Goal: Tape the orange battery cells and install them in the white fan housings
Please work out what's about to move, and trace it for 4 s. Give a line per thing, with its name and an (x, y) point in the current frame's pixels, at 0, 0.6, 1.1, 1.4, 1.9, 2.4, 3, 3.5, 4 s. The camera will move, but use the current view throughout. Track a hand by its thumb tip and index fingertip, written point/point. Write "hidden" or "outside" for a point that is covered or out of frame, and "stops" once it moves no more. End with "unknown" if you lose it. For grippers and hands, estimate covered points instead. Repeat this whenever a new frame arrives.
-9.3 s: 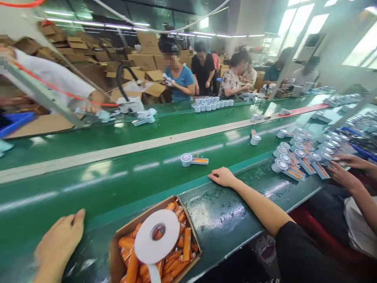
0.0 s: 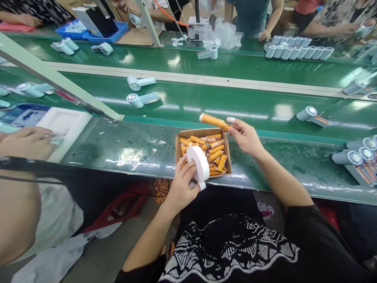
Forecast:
white tape roll: (198, 164) (197, 164) (202, 161) (206, 159) (208, 159) (220, 151) (216, 156) (203, 149) (203, 149)
orange battery cell: (214, 122) (224, 136) (241, 141) (237, 149) (230, 157) (256, 146) (343, 120) (306, 158) (298, 144)
white fan housing: (142, 100) (142, 100) (142, 100) (142, 100) (142, 100) (142, 100) (142, 100) (167, 97) (194, 94)
left hand: (197, 179)/(201, 168) (195, 176)/(201, 169) (194, 173)/(206, 164) (195, 170)/(210, 162) (201, 169)/(214, 161) (221, 163)/(226, 153) (218, 169)/(221, 157) (172, 108)/(172, 106) (195, 104)/(193, 101)
right hand: (225, 128)/(221, 120) (225, 136)/(218, 126) (230, 148)/(233, 132) (227, 156)/(228, 149) (228, 164)/(223, 160) (248, 147)/(252, 141) (318, 124)/(329, 120) (302, 158)/(311, 154) (295, 144)/(299, 141)

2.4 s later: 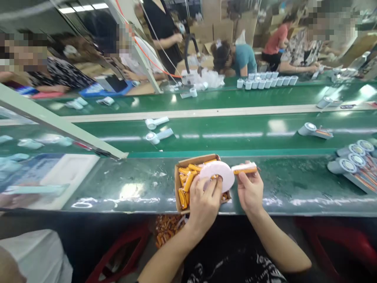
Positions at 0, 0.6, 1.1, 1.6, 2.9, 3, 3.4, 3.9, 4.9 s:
white tape roll: (216, 177) (213, 182) (201, 177) (201, 177) (201, 177) (201, 177) (201, 177) (199, 179) (157, 173)
orange battery cell: (245, 169) (308, 138) (297, 173) (286, 162) (225, 135) hidden hidden hidden (229, 147)
white fan housing: (158, 136) (158, 136) (167, 135) (189, 129) (221, 135) (223, 135) (225, 131) (224, 133) (220, 144)
left hand: (219, 189)/(222, 178) (217, 195)/(219, 183) (171, 141)/(171, 139) (192, 134)/(189, 132) (220, 134)/(220, 137) (221, 133)/(220, 136) (224, 135)/(225, 134) (195, 188)/(205, 174) (169, 184)/(165, 176)
right hand: (240, 170)/(245, 163) (293, 143)/(303, 138) (295, 173)/(304, 168) (285, 161)/(290, 157) (226, 141)/(225, 137) (225, 143)/(225, 139) (223, 142)/(224, 142) (224, 142)/(224, 140) (199, 192)/(202, 188)

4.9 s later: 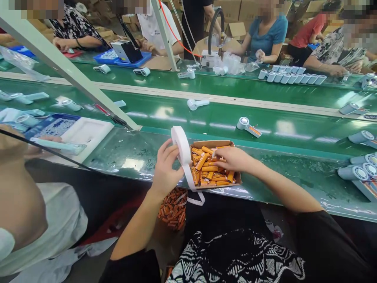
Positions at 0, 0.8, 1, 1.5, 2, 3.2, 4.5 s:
white tape roll: (181, 145) (208, 154) (211, 155) (219, 154) (216, 158) stops
orange battery cell: hidden (231, 147) (231, 149) (247, 144) (307, 128) (252, 122) hidden
white fan housing: (197, 104) (197, 104) (197, 104) (197, 104) (197, 104) hidden (238, 122)
left hand: (187, 159)/(185, 151) (197, 164)/(212, 157) (201, 163)/(213, 159) (219, 164)/(226, 154) (216, 172)/(219, 160) unknown
right hand: (212, 172)/(214, 170) (228, 155)/(224, 142) (231, 154)/(223, 148) (241, 147)/(242, 141) (302, 130)/(317, 122) (250, 124)/(250, 117) (240, 132)/(237, 128)

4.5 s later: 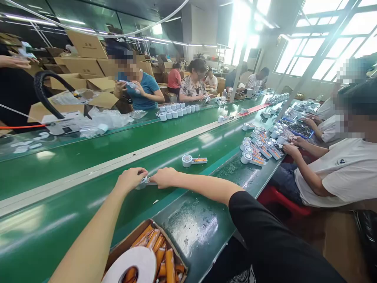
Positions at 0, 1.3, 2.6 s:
orange battery cell: hidden (164, 175) (177, 164)
white fan housing: (145, 182) (159, 175) (169, 168)
left hand: (146, 173)/(147, 176) (160, 181)/(163, 175) (173, 171)/(168, 173)
right hand: (158, 186)/(152, 185) (164, 181)/(163, 181) (173, 165)/(172, 165)

